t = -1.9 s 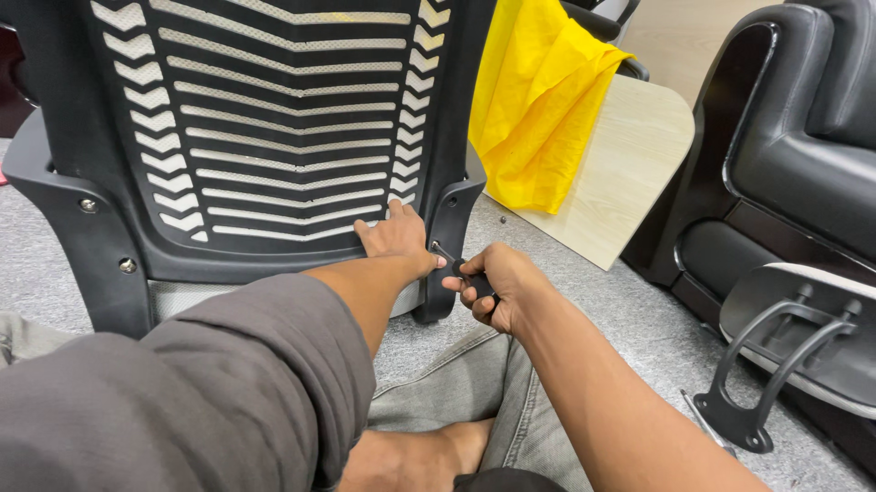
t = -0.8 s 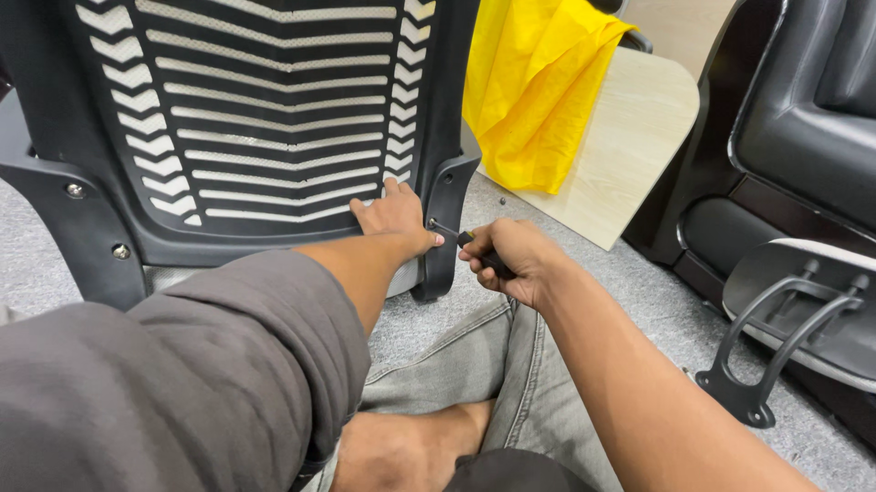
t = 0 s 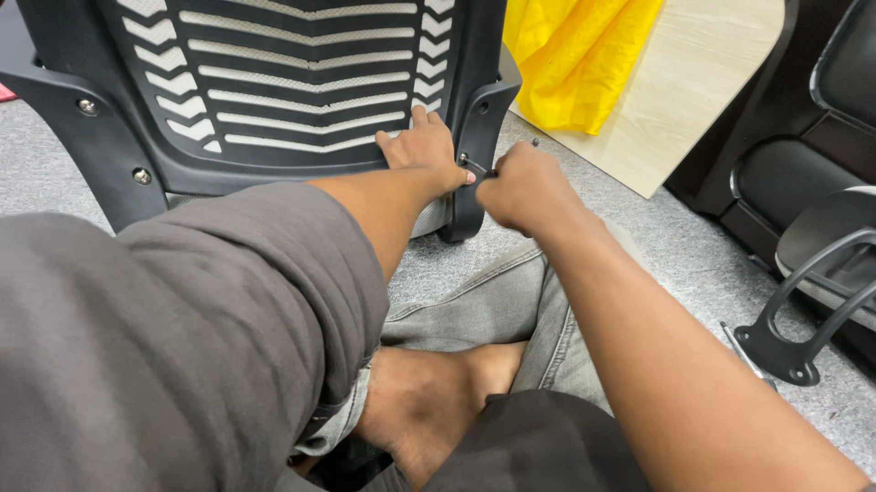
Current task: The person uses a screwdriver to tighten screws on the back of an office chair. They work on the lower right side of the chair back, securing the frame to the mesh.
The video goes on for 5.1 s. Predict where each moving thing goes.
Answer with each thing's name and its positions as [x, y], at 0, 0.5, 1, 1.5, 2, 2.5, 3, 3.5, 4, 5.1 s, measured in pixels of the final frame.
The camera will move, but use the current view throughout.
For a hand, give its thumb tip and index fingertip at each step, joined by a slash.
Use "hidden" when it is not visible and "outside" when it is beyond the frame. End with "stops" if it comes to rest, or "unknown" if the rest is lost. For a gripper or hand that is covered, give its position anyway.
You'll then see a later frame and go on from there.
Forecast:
black-handled screwdriver: [490, 175] [499, 187] [499, 183] [479, 176] [506, 187] [495, 190] [494, 196] [495, 196] [495, 198] [485, 181]
right hand: [492, 188]/[500, 198] [498, 168]/[484, 175] [496, 174]/[491, 179] [481, 197]/[495, 194] [503, 167]/[492, 180] [491, 176]/[486, 180] [493, 188]/[492, 189] [494, 185]/[491, 188] [495, 189]/[496, 191] [481, 198]/[491, 203]

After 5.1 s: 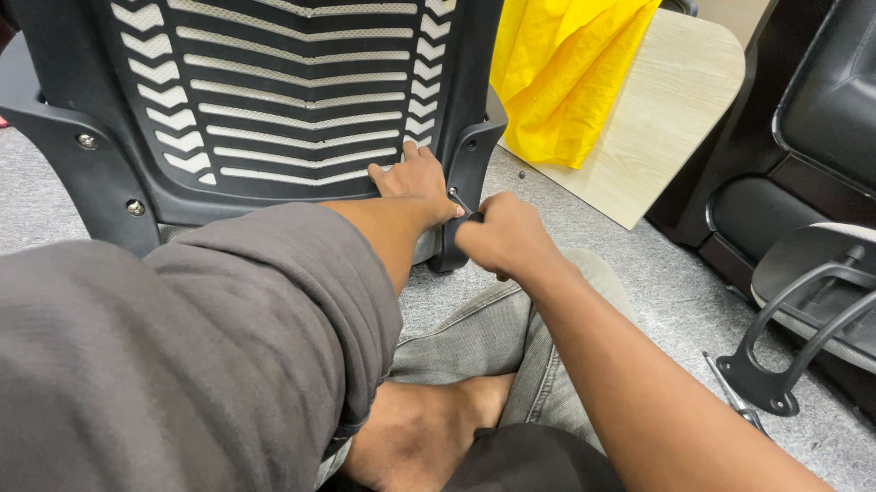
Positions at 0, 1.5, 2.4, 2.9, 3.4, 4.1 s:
black-handled screwdriver: [476, 217] [494, 222] [469, 217] [492, 229] [469, 212] [484, 227]
right hand: [473, 233]/[482, 238] [499, 217]/[494, 217] [467, 252]/[478, 233] [497, 217]/[485, 222] [473, 245]/[483, 235] [484, 219]/[478, 222]

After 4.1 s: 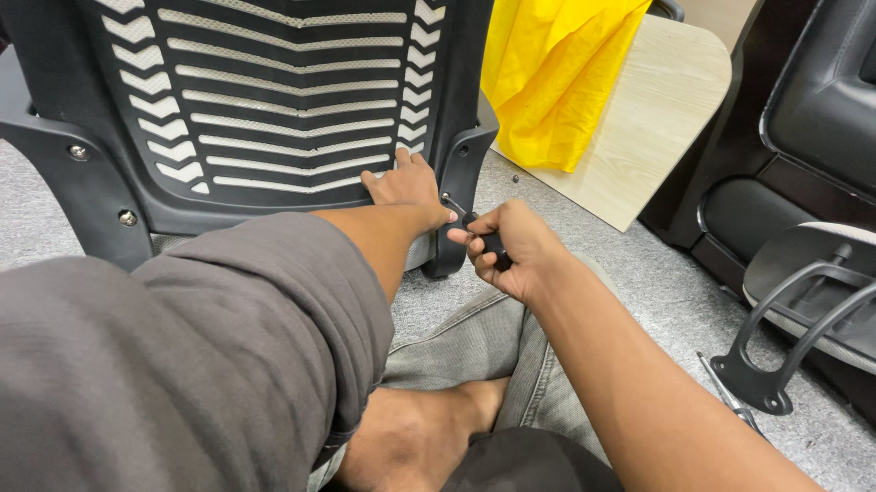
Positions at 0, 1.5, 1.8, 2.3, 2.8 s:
right hand: [479, 224]/[472, 227] [479, 249]/[483, 232] [471, 240]/[467, 242] [482, 219]/[473, 223] [480, 245]/[483, 230]

